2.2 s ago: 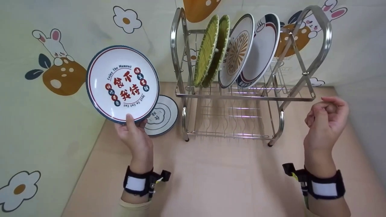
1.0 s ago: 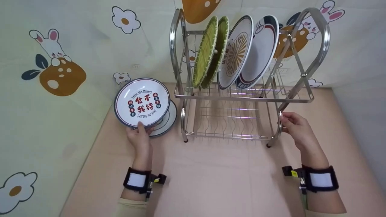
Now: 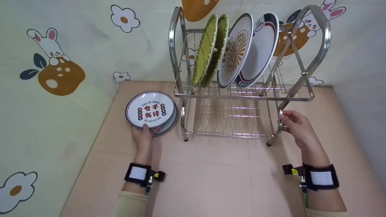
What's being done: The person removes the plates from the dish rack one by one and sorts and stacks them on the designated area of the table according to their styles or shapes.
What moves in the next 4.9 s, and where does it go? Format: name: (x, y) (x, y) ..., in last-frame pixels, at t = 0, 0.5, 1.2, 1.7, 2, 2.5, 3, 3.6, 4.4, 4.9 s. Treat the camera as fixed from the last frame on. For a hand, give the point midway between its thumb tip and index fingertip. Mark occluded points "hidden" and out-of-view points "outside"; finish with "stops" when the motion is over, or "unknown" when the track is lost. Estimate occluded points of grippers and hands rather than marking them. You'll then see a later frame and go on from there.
left hand: (139, 124) (140, 124) (135, 127) (130, 127) (132, 127) (135, 130) (133, 127) (148, 111) (181, 113) (182, 117)
right hand: (277, 117) (277, 117) (277, 117) (277, 117) (277, 117) (277, 117) (277, 117) (277, 117) (277, 117) (284, 111)

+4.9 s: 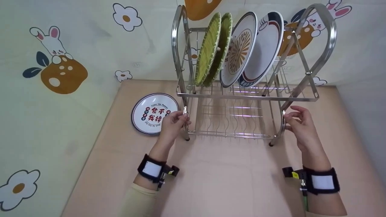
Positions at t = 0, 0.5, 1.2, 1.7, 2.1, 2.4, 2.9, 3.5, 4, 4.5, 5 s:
white plate with wide teal rim and red ring: (264, 50) (264, 50) (264, 50) (264, 50) (263, 49) (265, 45) (278, 40) (314, 41) (316, 47) (318, 54) (309, 65)
right hand: (287, 112) (357, 98) (279, 49) (274, 34) (266, 48) (269, 43) (291, 39) (335, 46) (336, 60) (337, 69) (333, 79)

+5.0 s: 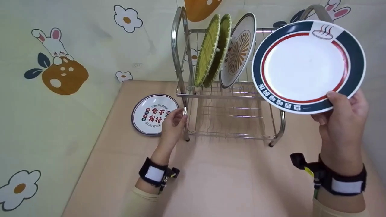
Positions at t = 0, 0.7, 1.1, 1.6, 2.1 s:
white plate with wide teal rim and red ring: (309, 67) (299, 75) (289, 80) (252, 95) hidden
left hand: (182, 114) (192, 118) (205, 116) (200, 112) unknown
right hand: (332, 82) (322, 91) (311, 98) (274, 112) unknown

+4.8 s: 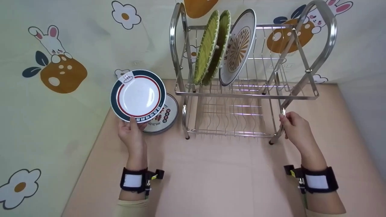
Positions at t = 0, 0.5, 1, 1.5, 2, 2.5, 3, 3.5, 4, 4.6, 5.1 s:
white plate with wide teal rim and red ring: (138, 96) (151, 108) (154, 111) stops
left hand: (127, 115) (136, 121) (140, 124) (141, 125) (139, 122) (138, 124) (136, 124) (137, 129) (134, 128) (141, 114) (178, 113)

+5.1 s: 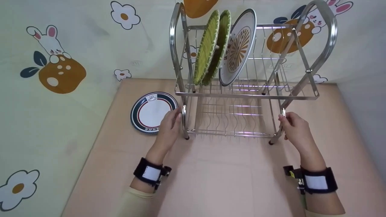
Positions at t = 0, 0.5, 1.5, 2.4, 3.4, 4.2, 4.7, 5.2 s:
white plate with orange sunburst pattern: (238, 47) (238, 47) (238, 47) (238, 47) (238, 47) (258, 42) (271, 46) (283, 46)
left hand: (178, 113) (183, 117) stops

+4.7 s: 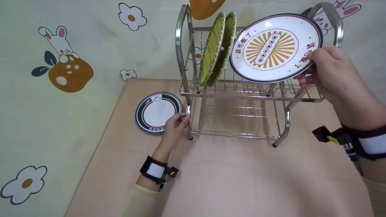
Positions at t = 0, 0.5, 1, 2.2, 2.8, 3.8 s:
white plate with orange sunburst pattern: (276, 48) (288, 48) (298, 51) (284, 68) (260, 87) (218, 102)
left hand: (187, 119) (187, 119) (187, 119) (182, 108) (192, 109) (180, 109)
right hand: (304, 52) (317, 54) (329, 64) (313, 81) (292, 94) (250, 108)

